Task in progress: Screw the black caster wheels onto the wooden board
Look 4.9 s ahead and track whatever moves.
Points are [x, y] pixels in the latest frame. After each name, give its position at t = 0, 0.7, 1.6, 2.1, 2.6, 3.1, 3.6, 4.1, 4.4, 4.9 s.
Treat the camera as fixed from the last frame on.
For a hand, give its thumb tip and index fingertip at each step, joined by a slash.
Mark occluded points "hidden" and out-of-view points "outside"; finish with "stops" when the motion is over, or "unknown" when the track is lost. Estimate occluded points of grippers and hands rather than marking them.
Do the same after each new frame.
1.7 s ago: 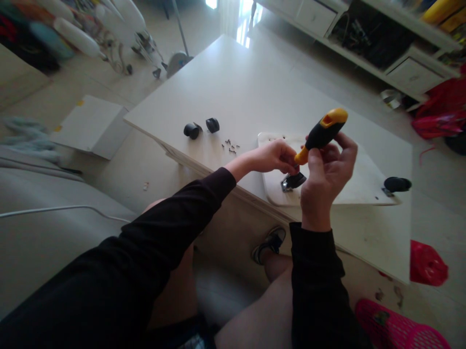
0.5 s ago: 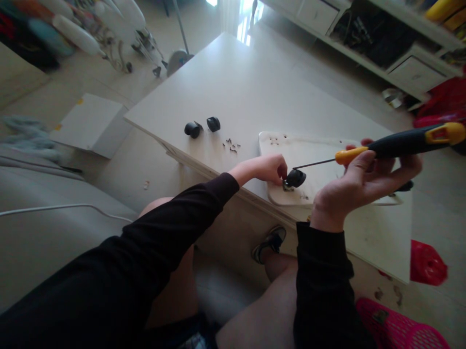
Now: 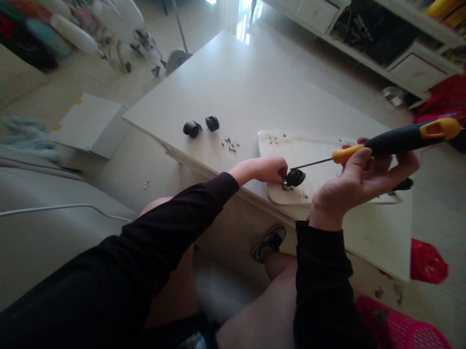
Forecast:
black and yellow screwdriver: [380, 145] [372, 144] [366, 143] [364, 142] [362, 142] [363, 142] [382, 148] [399, 160] [393, 175] [367, 160]
left hand: [281, 182]/[282, 183] [283, 182]/[280, 182] [281, 181]/[284, 183] [280, 180]/[285, 184] [280, 180]/[285, 184] [279, 168]/[280, 170] [231, 145]/[233, 144] [245, 155]/[245, 155] [270, 189]/[261, 174] [278, 198]/[265, 176]
right hand: [358, 156]/[396, 147] [351, 156]/[387, 146] [346, 153]/[383, 140] [346, 153]/[380, 141] [344, 152]/[377, 141] [346, 151]/[378, 141] [363, 156]/[402, 148] [378, 167]/[418, 160] [377, 178]/[409, 174] [350, 165]/[379, 158]

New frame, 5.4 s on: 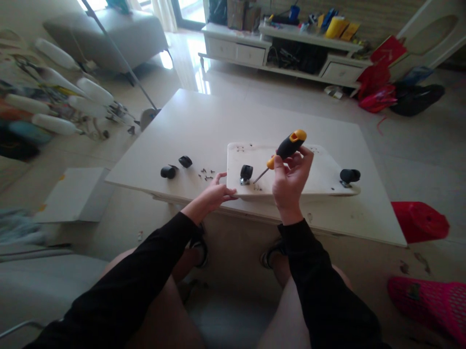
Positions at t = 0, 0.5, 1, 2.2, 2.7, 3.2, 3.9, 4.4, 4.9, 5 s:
black and yellow screwdriver: [283, 152] [282, 152] [281, 150] [272, 142] [273, 141] [273, 145] [273, 145] [279, 149] [282, 152] [282, 151]
white wooden board: [291, 170] [297, 172] [296, 173] [300, 174] stops
left hand: [236, 192]/[229, 174] [237, 186]/[234, 169] [241, 187]/[235, 169] [260, 167]/[265, 172] [263, 167]/[262, 169] [263, 167]/[260, 170] [264, 168]/[264, 171] stops
right hand: [275, 158]/[291, 148] [274, 157]/[290, 148] [271, 156]/[288, 146] [267, 152]/[275, 136] [266, 153]/[277, 135] [259, 155]/[272, 140] [261, 155]/[272, 144] [260, 155]/[271, 148] [262, 154]/[274, 143] [261, 154]/[276, 141]

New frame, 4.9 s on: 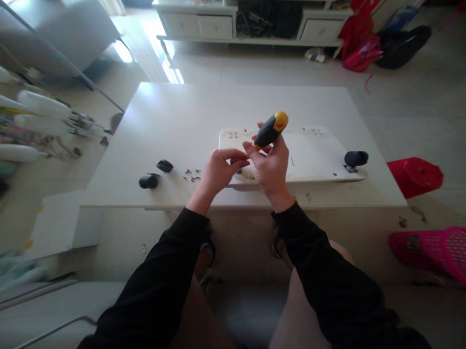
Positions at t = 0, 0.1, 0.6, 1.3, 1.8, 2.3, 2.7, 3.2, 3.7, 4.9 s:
black and yellow screwdriver: [267, 135] [266, 134] [261, 128] [257, 130] [254, 129] [255, 125] [260, 130] [265, 134] [257, 129] [245, 125]

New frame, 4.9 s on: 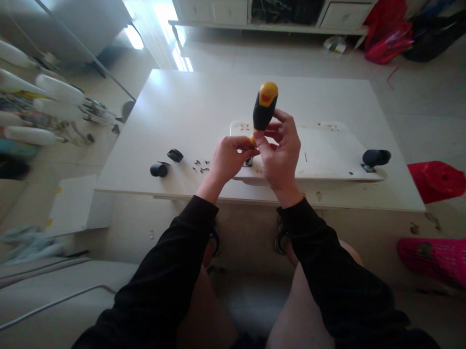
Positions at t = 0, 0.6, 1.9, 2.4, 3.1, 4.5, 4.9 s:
black and yellow screwdriver: [262, 114] [262, 112] [311, 115] [312, 118] [308, 120] [305, 125] [304, 125]
left hand: [261, 148]/[258, 152] [261, 148]/[260, 150] [249, 159]/[249, 159] [246, 168]/[253, 167] [249, 164]/[251, 168] [249, 163]/[248, 166] [250, 163]/[248, 165]
right hand: [253, 132]/[265, 111] [256, 131]/[265, 110] [283, 121]/[305, 94] [283, 124]/[301, 105] [278, 127]/[295, 106] [277, 128]/[290, 122] [276, 128]/[290, 121]

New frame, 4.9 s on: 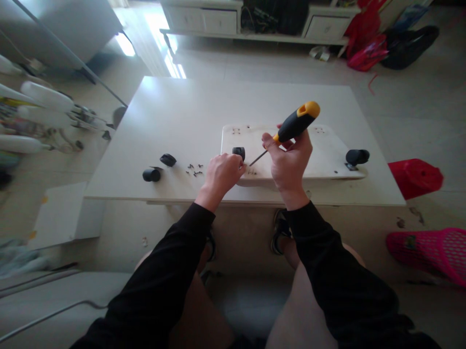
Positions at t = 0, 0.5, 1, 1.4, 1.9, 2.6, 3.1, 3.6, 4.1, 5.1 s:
black and yellow screwdriver: [288, 129] [290, 130] [288, 128] [294, 128] [290, 129] [289, 130] [289, 129] [277, 123] [269, 122] [265, 125]
left hand: [242, 166]/[240, 167] [203, 153]/[201, 155] [197, 165]/[195, 164] [233, 161]/[228, 148] [235, 167]/[233, 149] [232, 167]/[232, 150] [234, 167]/[235, 150] [232, 160]/[234, 149] [232, 155]/[235, 153] [230, 150]/[234, 148]
right hand: [263, 132]/[276, 125] [265, 135]/[276, 128] [264, 134]/[276, 125] [268, 133]/[281, 122] [264, 135]/[276, 125] [263, 136]/[276, 125] [262, 136]/[278, 127] [258, 131]/[276, 123] [255, 132]/[273, 116] [252, 137]/[270, 119]

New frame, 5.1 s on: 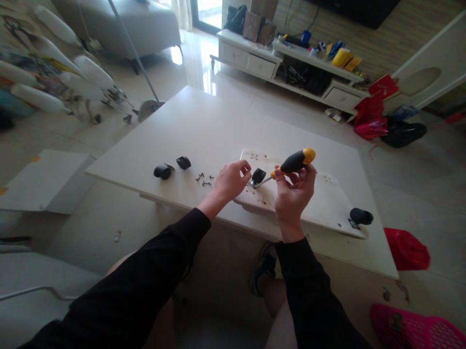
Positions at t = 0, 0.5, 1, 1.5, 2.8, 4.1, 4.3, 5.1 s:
black and yellow screwdriver: [290, 165] [286, 165] [280, 164] [279, 161] [284, 155] stops
left hand: [247, 173]/[251, 173] [256, 174]/[261, 174] [262, 180]/[269, 185] [265, 181]/[267, 184] [264, 179]/[267, 182] [265, 180]/[263, 181] [265, 179]/[262, 181] [264, 179]/[268, 182]
right hand: [275, 170]/[295, 161] [271, 171]/[289, 161] [266, 172]/[283, 162] [268, 171]/[283, 161] [270, 167]/[285, 159] [271, 167]/[287, 157] [271, 168]/[284, 157] [266, 166]/[284, 158]

